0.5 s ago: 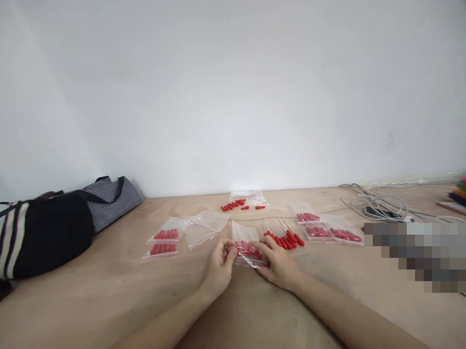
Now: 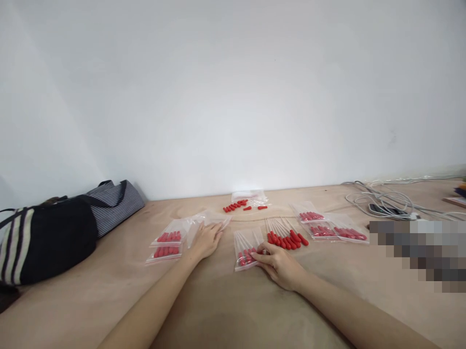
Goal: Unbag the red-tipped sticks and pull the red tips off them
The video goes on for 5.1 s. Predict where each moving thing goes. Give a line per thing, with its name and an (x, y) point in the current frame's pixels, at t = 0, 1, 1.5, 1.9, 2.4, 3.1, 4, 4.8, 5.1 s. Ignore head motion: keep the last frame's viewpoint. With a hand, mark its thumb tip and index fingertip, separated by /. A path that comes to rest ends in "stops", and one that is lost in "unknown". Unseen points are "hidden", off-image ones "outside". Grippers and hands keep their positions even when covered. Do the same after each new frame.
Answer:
clear zip bag for sticks: (248, 250) (243, 243) (243, 243) (244, 243) (244, 242) (245, 244) (249, 258) (244, 258) (244, 257)
left hand: (219, 232)/(224, 226) (251, 264)/(257, 266) (249, 263)/(247, 268) (254, 261)/(248, 265) (253, 260)/(248, 264) (242, 252)/(247, 253) (241, 271)/(244, 257) (237, 268)/(239, 263) (238, 268)/(240, 263)
right hand: (258, 263)/(248, 258) (259, 260)/(247, 252) (263, 262)/(260, 265) (260, 261)/(255, 265) (256, 260)/(257, 264) (257, 264)/(257, 266) (258, 277)/(254, 254) (255, 271)/(258, 255) (256, 267)/(256, 258)

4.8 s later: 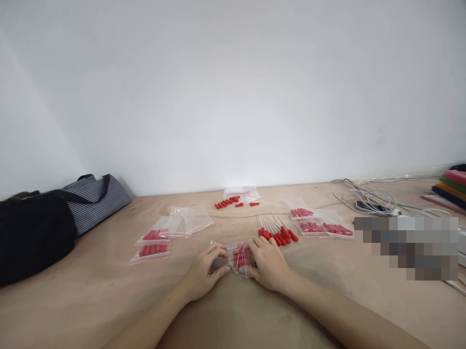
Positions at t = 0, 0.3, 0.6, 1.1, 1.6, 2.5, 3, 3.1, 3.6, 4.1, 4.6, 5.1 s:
clear zip bag for sticks: (233, 258) (232, 257) (232, 258) (232, 260) (233, 259) (234, 258) (221, 258) (221, 257) (223, 257) (225, 256) (226, 255) (223, 260)
bunch of red-tipped sticks: hidden hidden hidden hidden (251, 259) (256, 257) (287, 226) (280, 223) (274, 230) (277, 235) stops
red-tipped stick: hidden hidden hidden hidden hidden hidden hidden hidden (260, 234) (242, 229) (221, 210) (221, 210)
bunch of red-tipped sticks: hidden hidden hidden hidden hidden (242, 249) (225, 250) (225, 250) (227, 250) (229, 249) (231, 251) (233, 258)
left hand: (227, 267)/(229, 261) (227, 267)/(229, 261) (226, 266)/(229, 262) (227, 266)/(229, 263) (221, 260)/(227, 258) (213, 256)/(220, 258) (201, 258)/(206, 258) (201, 258)/(206, 259) (203, 258)/(208, 258) (211, 265)/(216, 256) (213, 259)/(218, 260) (217, 249)/(220, 249)
right hand: (245, 269)/(248, 253) (246, 265)/(246, 256) (244, 265)/(245, 255) (242, 270)/(241, 262) (252, 268)/(250, 262) (258, 264)/(256, 263) (286, 228)/(285, 230) (282, 227)/(282, 229) (266, 229)/(276, 234) (246, 250)/(240, 250) (237, 255)/(237, 253) (230, 264)/(237, 262)

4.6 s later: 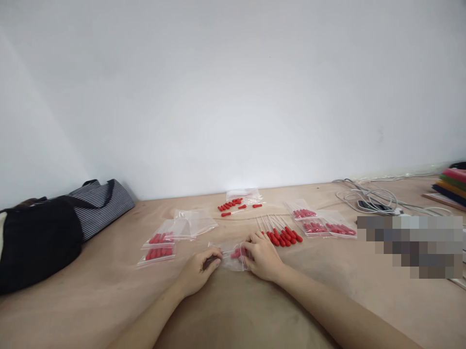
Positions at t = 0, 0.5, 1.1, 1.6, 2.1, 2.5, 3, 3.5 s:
clear zip bag for sticks: (232, 257) (229, 262) (225, 264) (230, 267) (232, 269) (235, 262) (229, 264) (204, 254)
red-tipped stick: (227, 214) (227, 214) (228, 205) (250, 234) (261, 238) stops
bunch of red-tipped sticks: (237, 253) (239, 260) (243, 263) (246, 264) (248, 263) (268, 226) (263, 229) (262, 231)
left hand: (220, 260)/(224, 262) (222, 250)/(225, 251) (233, 211)/(232, 205) (254, 230)/(251, 227) (236, 242)/(240, 241) (224, 263)/(230, 249) (212, 261)/(209, 253) (191, 240)/(191, 238)
right hand: (242, 257)/(243, 254) (236, 266)/(242, 263) (247, 270)/(241, 262) (247, 270)/(245, 265) (250, 269)/(246, 265) (268, 231)/(266, 225) (256, 238)/(248, 238) (253, 251)/(249, 241)

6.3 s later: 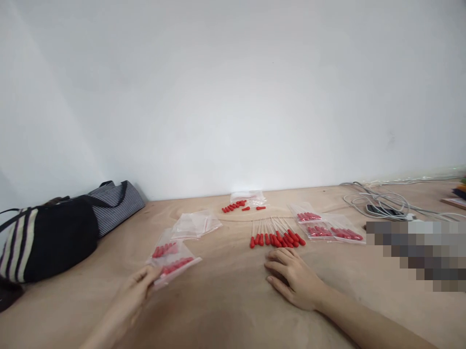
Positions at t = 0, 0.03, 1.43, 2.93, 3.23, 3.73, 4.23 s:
right hand: (272, 280)/(265, 272) (272, 280)/(264, 272) (263, 281)/(257, 279) (262, 279)/(259, 284) stops

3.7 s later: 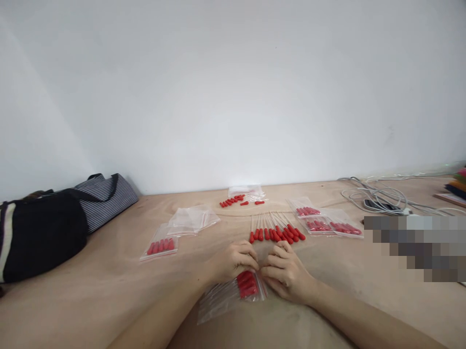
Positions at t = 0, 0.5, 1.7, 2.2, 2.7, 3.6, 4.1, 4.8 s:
clear zip bag for sticks: (232, 294) (234, 294) (239, 273) (240, 273) (237, 274) (229, 265) (215, 256) (217, 261)
bunch of red-tipped sticks: (245, 284) (246, 285) (246, 275) (245, 273) (248, 273) (265, 251) (255, 223) (243, 236)
left hand: (256, 266)/(259, 276) (257, 265)/(258, 278) (233, 290)/(242, 264) (234, 286)/(241, 265) (234, 286)/(240, 266) (214, 264)/(225, 262) (189, 260)/(209, 245) (233, 234)/(236, 229)
right hand: (264, 273)/(262, 278) (263, 273)/(261, 279) (255, 279)/(251, 278) (250, 289)/(252, 273) (253, 288)/(246, 276) (262, 253)/(263, 248) (253, 229)/(248, 227) (237, 245)/(236, 232)

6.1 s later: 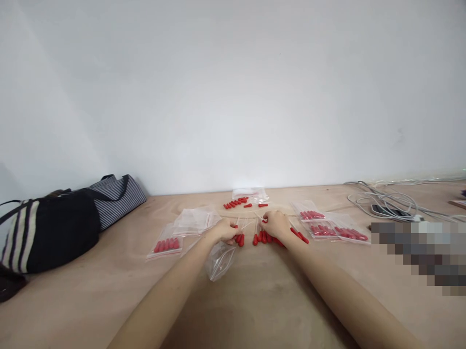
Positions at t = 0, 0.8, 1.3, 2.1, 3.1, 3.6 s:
clear zip bag for sticks: (221, 261) (221, 261) (216, 257) (183, 199) (193, 220) (193, 220)
clear zip bag for sticks: (167, 243) (167, 243) (167, 243) (167, 243) (151, 279) (242, 276)
bunch of red-tipped sticks: (241, 238) (254, 237) stops
left hand: (244, 233)/(240, 238) (255, 232)/(248, 233) (221, 278)/(226, 255) (179, 203)/(183, 197) (158, 263)/(151, 270) (239, 282)/(233, 275)
right hand: (263, 220)/(264, 219) (269, 230)/(267, 225) (286, 258)/(281, 259) (281, 262)/(277, 265) (280, 265)/(277, 270) (275, 272)/(272, 274)

